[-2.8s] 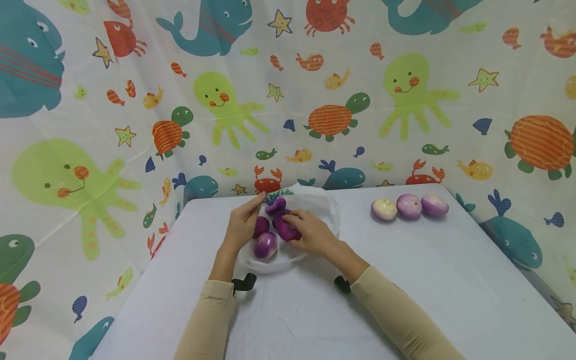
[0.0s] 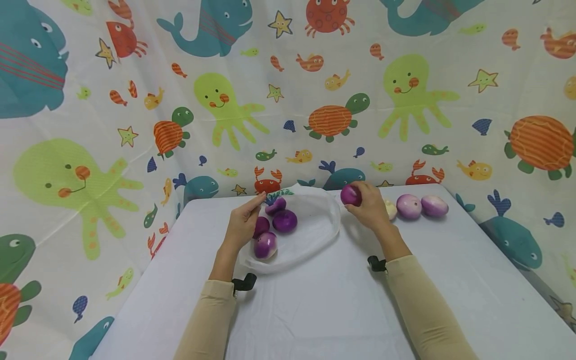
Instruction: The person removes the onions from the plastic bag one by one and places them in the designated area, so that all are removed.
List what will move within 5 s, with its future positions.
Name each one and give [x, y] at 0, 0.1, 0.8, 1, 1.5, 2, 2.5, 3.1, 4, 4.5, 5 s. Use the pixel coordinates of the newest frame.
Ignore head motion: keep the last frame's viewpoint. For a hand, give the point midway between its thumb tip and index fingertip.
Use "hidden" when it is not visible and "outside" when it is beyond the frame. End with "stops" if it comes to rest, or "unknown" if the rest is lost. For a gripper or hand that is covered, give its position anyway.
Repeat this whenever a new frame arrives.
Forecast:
magenta onion: [351, 196] [352, 196] [357, 202] [357, 205] [357, 208] stops
right hand: [344, 195] [345, 195] [351, 202] [351, 205] [350, 209] [349, 208] [351, 207] [350, 207] [319, 204] [304, 212] [292, 218]

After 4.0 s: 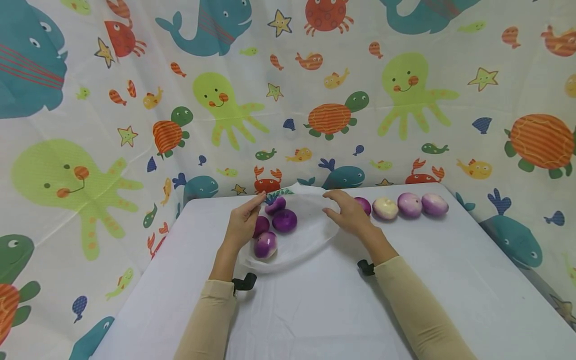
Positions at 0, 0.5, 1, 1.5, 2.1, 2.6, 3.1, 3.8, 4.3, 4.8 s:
dark purple onion: [284, 221] [284, 221] [284, 221] [284, 221] [284, 221] [284, 223] [285, 225] [288, 224] [290, 223] [298, 221]
right hand: [319, 203] [304, 212] [292, 217] [284, 220] [279, 222] [277, 225] [277, 227] [279, 226] [280, 225] [288, 223]

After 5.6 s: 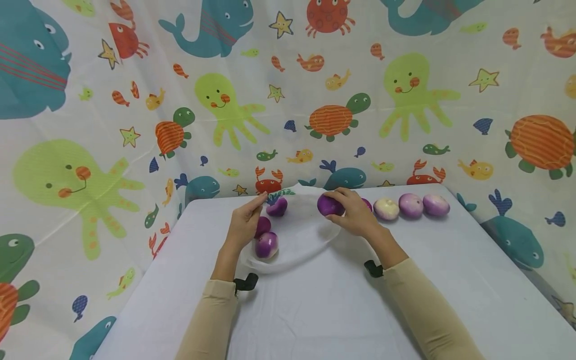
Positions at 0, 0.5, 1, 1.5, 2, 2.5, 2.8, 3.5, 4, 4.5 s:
dark purple onion: [330, 205] [348, 200] [376, 198] [397, 196] [413, 200] [425, 205] [432, 209] [441, 219] [444, 223] [445, 224]
right hand: [320, 207] [340, 201] [368, 199] [390, 197] [406, 199] [417, 205] [424, 209] [433, 218] [438, 222] [441, 223]

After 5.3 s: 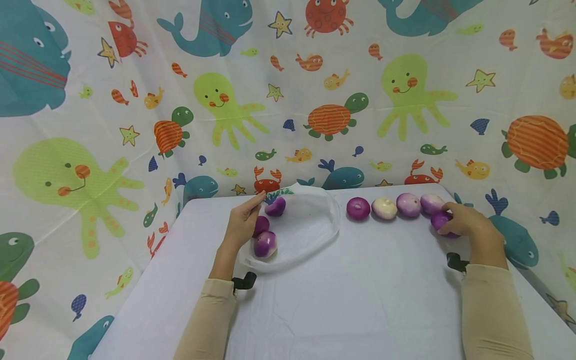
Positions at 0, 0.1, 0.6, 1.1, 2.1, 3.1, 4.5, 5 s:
purple and white onion: [265, 244] [265, 244] [265, 244] [265, 244] [265, 244] [265, 244] [271, 245] [277, 239]

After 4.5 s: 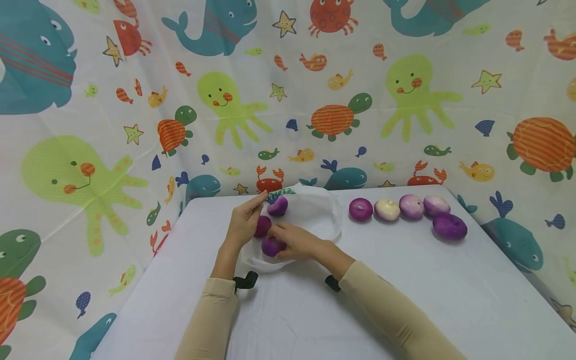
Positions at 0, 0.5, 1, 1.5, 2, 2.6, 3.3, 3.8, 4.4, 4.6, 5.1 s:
purple and white onion: [274, 245] [279, 238] [291, 229] [304, 220] [316, 215] [330, 208] [349, 203] [366, 201] [381, 203] [389, 203] [399, 207]
right hand: [266, 249] [272, 243] [284, 235] [299, 226] [312, 223] [325, 215] [344, 209] [361, 207] [376, 205] [383, 205] [392, 207]

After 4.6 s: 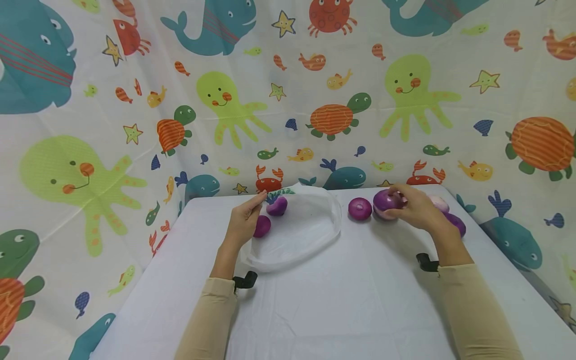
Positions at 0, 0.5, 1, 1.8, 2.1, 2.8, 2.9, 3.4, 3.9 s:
purple and white onion: [388, 202] [398, 206] [401, 210] [407, 215] [410, 217] [413, 222] stops
right hand: [382, 205] [391, 207] [394, 211] [401, 217] [402, 217] [407, 225] stops

